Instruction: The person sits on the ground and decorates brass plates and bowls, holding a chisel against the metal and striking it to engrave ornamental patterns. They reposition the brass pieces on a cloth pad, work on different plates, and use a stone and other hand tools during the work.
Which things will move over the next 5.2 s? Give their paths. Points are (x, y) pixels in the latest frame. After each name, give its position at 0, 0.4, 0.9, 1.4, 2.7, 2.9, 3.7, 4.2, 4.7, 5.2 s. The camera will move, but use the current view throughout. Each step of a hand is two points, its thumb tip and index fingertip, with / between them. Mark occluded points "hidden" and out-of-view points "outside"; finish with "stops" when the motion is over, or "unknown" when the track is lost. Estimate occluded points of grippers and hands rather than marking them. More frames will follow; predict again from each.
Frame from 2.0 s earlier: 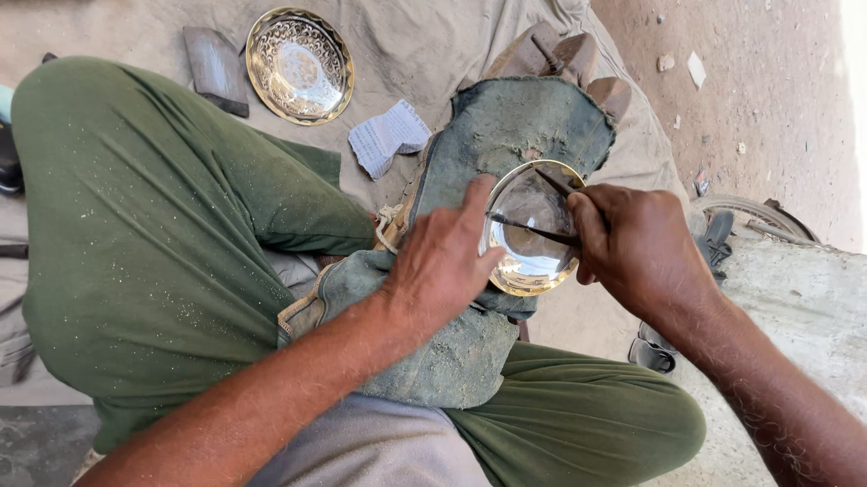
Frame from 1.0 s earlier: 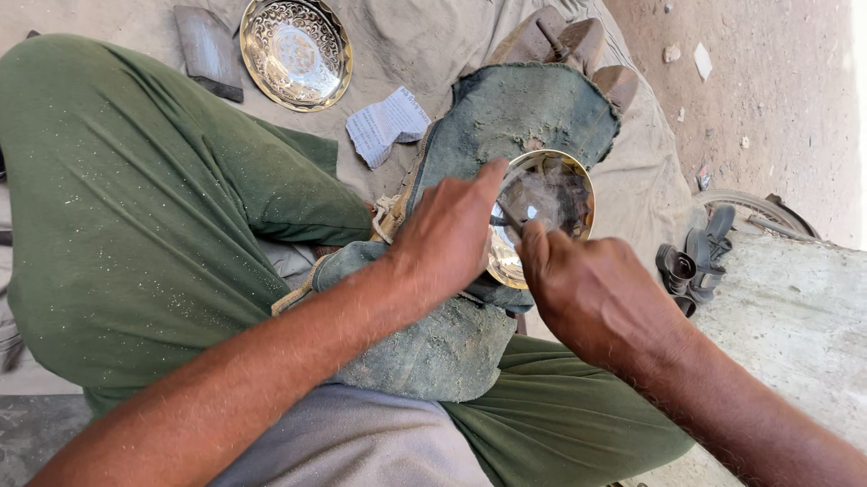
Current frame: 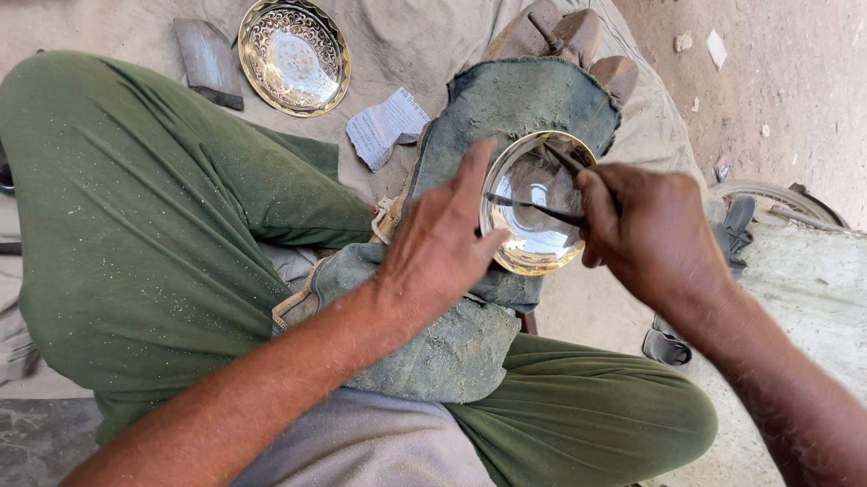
dark metal divider compass: (576, 198) (524, 218) hidden hidden hidden hidden (580, 189) (562, 179) (529, 214) (590, 191)
left hand: (495, 229)/(483, 139) (503, 239)/(491, 149) (680, 246)/(719, 168) (665, 178)/(698, 137) (662, 178)/(694, 140) (662, 183)/(692, 141) (502, 251)/(475, 171) (493, 245)/(470, 165) (486, 232)/(477, 152) (496, 207)/(486, 157)
right hand: (581, 186)/(581, 205) (534, 227)/(546, 217) (625, 200)/(636, 212) (633, 177)/(649, 205) (630, 184)/(649, 199) (631, 184)/(647, 203) (589, 168)/(589, 187) (569, 152)/(585, 194) (540, 237)/(545, 215) (600, 166)/(597, 181)

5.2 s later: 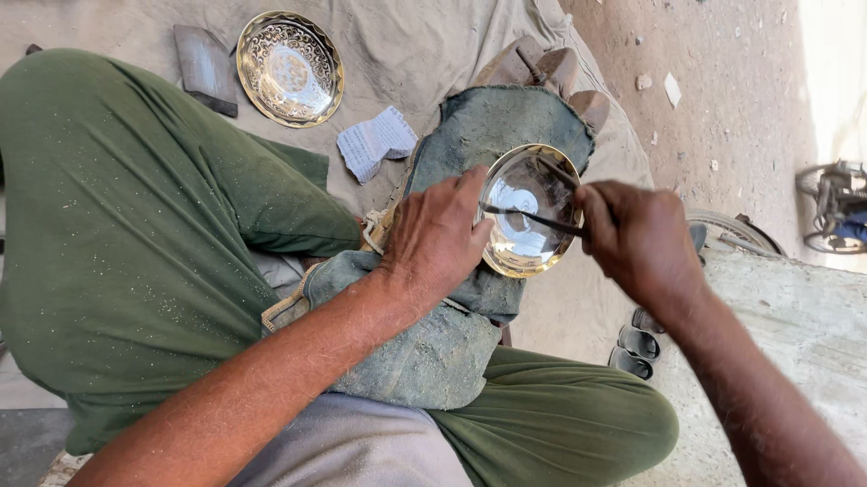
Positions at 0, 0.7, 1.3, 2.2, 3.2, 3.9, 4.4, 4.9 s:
dark metal divider compass: (569, 208) (555, 198) (541, 202) (549, 189) (531, 211) (534, 237) (566, 199) (537, 238)
left hand: (484, 220)/(477, 174) (490, 251)/(472, 194) (486, 174)/(494, 154) (493, 240)/(479, 165) (485, 174)/(510, 123) (483, 198)/(501, 131) (499, 249)/(492, 186) (486, 222)/(501, 166)
right hand: (578, 187)/(575, 200) (555, 183)/(568, 203) (542, 211)/(556, 220) (549, 176)/(565, 198) (544, 227)/(553, 217) (562, 263)/(544, 234) (571, 182)/(578, 201) (560, 260)/(550, 240)

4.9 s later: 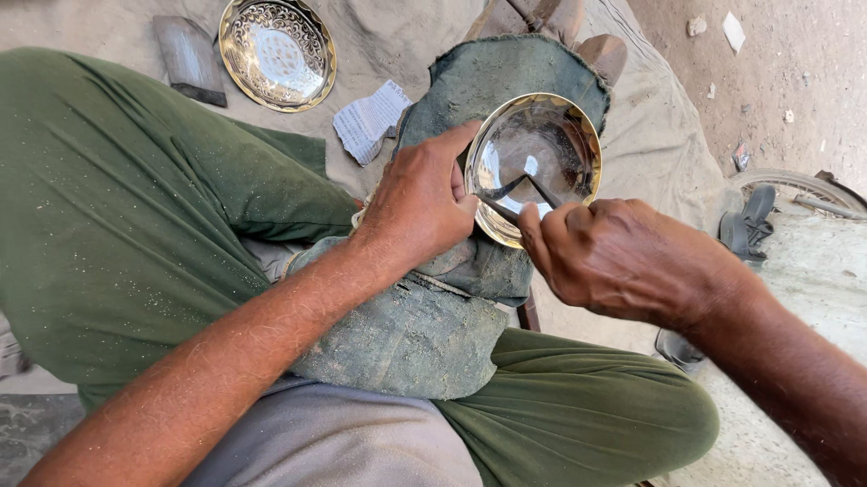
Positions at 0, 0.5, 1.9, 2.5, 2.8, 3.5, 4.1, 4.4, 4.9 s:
dark metal divider compass: (531, 207) hidden hidden hidden hidden hidden (566, 136) (541, 136) (563, 154)
left hand: (468, 192)/(482, 125) (663, 220)/(717, 122) (659, 134)/(696, 79) (661, 138)/(695, 76) (659, 134)/(694, 75) (657, 138)/(688, 78) (486, 207)/(461, 117) (469, 201)/(447, 115) (469, 98)/(492, 65)
right hand: (559, 232)/(547, 209) (629, 164)/(636, 193) (642, 143)/(642, 175) (645, 141)/(642, 174) (643, 139)/(641, 173) (642, 141)/(642, 176) (573, 105)/(589, 150) (541, 109)/(570, 148) (559, 155)/(577, 169)

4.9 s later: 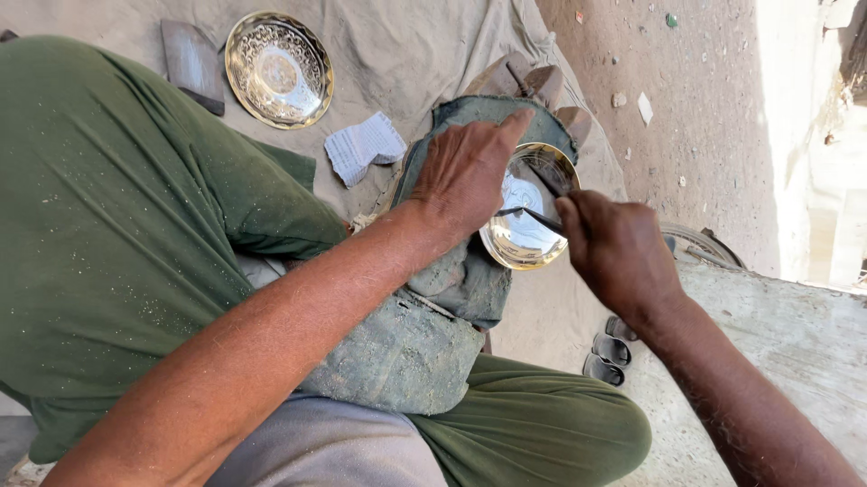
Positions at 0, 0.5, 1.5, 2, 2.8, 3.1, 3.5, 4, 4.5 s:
dark metal divider compass: (555, 210) (571, 196) (526, 212) (563, 203) (544, 190) (508, 211) (563, 188) (532, 227) (563, 184)
left hand: (485, 156)/(506, 134) (489, 144)/(501, 137) (498, 133)/(501, 158) (513, 264)/(501, 258) (479, 232)/(469, 172) (467, 211)/(478, 181) (494, 189)/(497, 161) (488, 185)/(493, 182) (484, 189)/(490, 177)
right hand: (554, 210)/(565, 222) (576, 175)/(578, 208) (536, 232)/(543, 217) (569, 190)/(574, 210) (547, 167)/(554, 194) (522, 229)/(532, 220) (568, 169)/(572, 203) (547, 247)/(558, 239) (570, 159)/(576, 188)

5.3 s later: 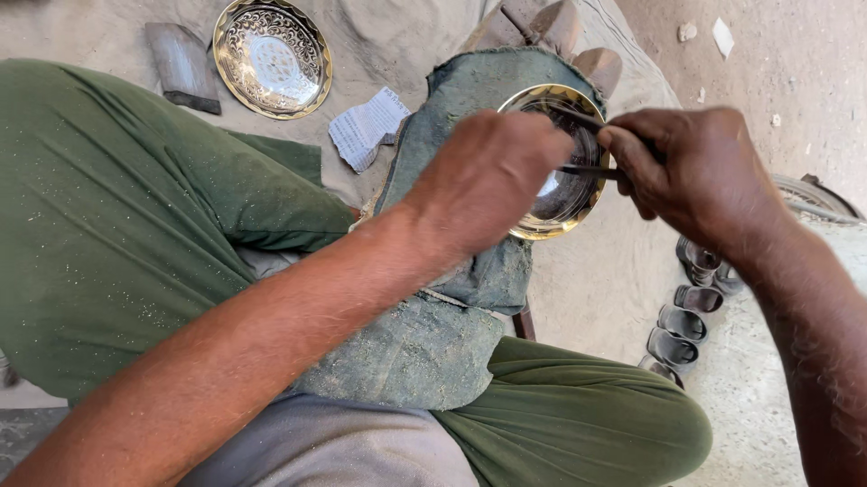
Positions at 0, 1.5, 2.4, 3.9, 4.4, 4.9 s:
dark metal divider compass: (596, 149) (609, 158) (569, 131) (546, 191) (604, 166) hidden
left hand: (528, 144)/(528, 169) (579, 155)/(600, 158) (477, 149)/(484, 100) (488, 149)/(485, 146) (562, 128)/(618, 55) (686, 153)/(683, 67)
right hand: (605, 140)/(605, 146) (616, 144)/(615, 160) (585, 103)/(587, 139) (587, 221)/(564, 197) (614, 152)/(614, 154) (645, 124)/(662, 148)

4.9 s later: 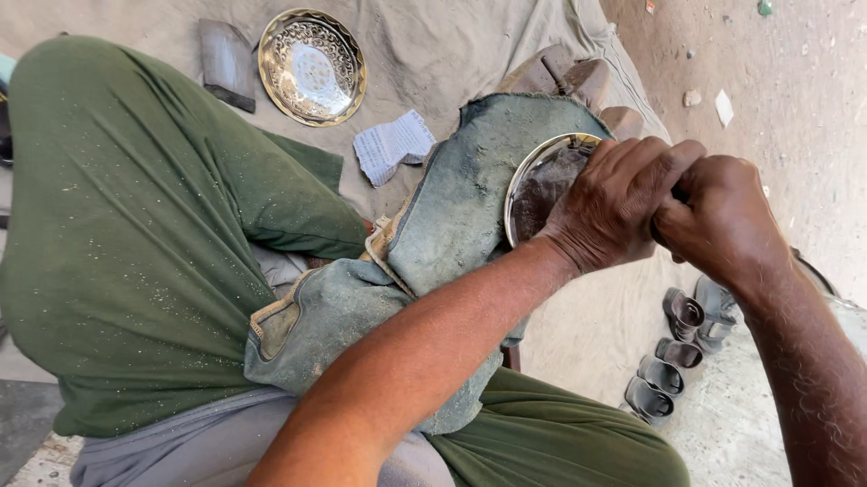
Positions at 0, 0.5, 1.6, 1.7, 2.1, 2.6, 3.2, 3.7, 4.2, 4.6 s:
dark metal divider compass: hidden hidden hidden hidden hidden (585, 194) (563, 187) (590, 204) (549, 193) (575, 209)
left hand: (686, 220)/(694, 145) (693, 210)/(705, 137) (692, 203)/(704, 143) (692, 204)/(703, 143) (675, 208)/(699, 136) (521, 234)/(523, 208) (525, 288)/(505, 281) (484, 242)/(456, 233) (494, 196)/(489, 194) (514, 121)/(515, 150)
right hand: (650, 187)/(663, 212) (655, 190)/(666, 212) (659, 197)/(667, 218) (658, 197)/(667, 219) (652, 191)/(663, 216) (591, 177)/(600, 195) (569, 180)/(588, 203) (589, 198)/(592, 198) (554, 194)/(571, 215) (578, 218)/(579, 217)

